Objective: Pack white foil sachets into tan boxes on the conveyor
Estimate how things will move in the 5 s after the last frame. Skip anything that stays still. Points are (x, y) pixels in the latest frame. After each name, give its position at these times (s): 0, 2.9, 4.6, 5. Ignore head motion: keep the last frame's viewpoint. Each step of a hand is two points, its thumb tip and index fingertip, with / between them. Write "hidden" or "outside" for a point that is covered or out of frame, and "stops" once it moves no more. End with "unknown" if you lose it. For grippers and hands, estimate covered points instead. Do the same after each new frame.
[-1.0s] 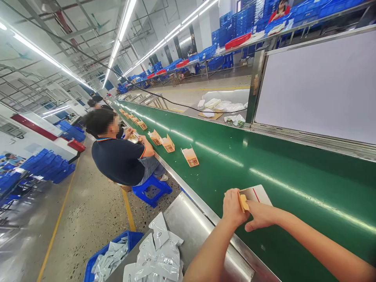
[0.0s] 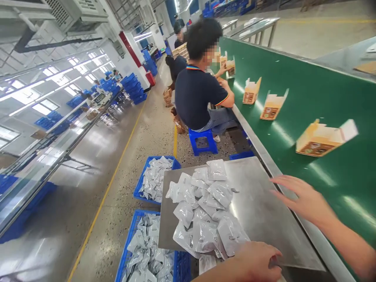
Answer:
tan open-top carton: (273, 107) (273, 107) (336, 170) outside
left hand: (283, 274)/(283, 257) (274, 258)/(279, 256) (278, 234)/(273, 221) (298, 233)/(291, 220)
right hand: (251, 183)/(249, 173) (282, 205)/(279, 202) (316, 177)/(323, 166) outside

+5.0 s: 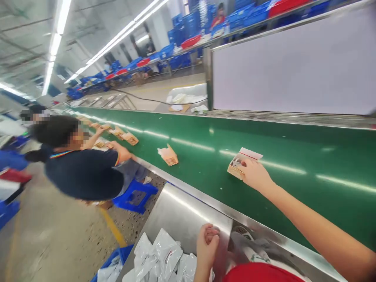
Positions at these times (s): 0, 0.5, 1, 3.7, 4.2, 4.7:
tan open-top carton: (242, 164) (361, 211) hidden hidden hidden hidden
tan open-top carton: (169, 156) (169, 156) (169, 156) (260, 212) hidden hidden
left hand: (218, 237)/(212, 227) (237, 252)/(235, 242) outside (268, 231)/(251, 202) (241, 260)/(227, 237) outside
right hand: (243, 173)/(240, 172) (347, 191)/(357, 177) outside/(180, 263) unknown

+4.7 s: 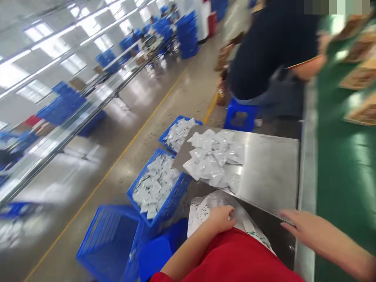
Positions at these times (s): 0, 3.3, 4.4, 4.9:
large bunch of white foil sachets: hidden (124, 161) (242, 138) (255, 138)
left hand: (236, 221)/(238, 213) (132, 167)/(138, 165) unknown
right hand: (287, 222)/(281, 217) (141, 163)/(144, 161) (251, 145)/(254, 146) (261, 150)/(271, 151)

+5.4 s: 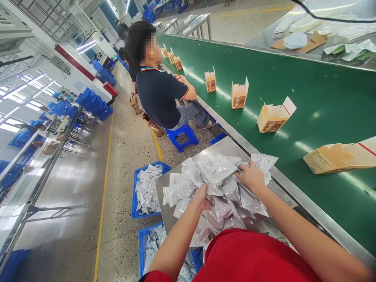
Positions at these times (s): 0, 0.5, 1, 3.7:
left hand: (207, 184)/(206, 190) (198, 194)/(199, 199) (199, 193)/(197, 194) (319, 249)/(318, 241)
right hand: (237, 172)/(239, 168) (237, 172)/(239, 166) (233, 168)/(236, 160) (332, 189)/(313, 175)

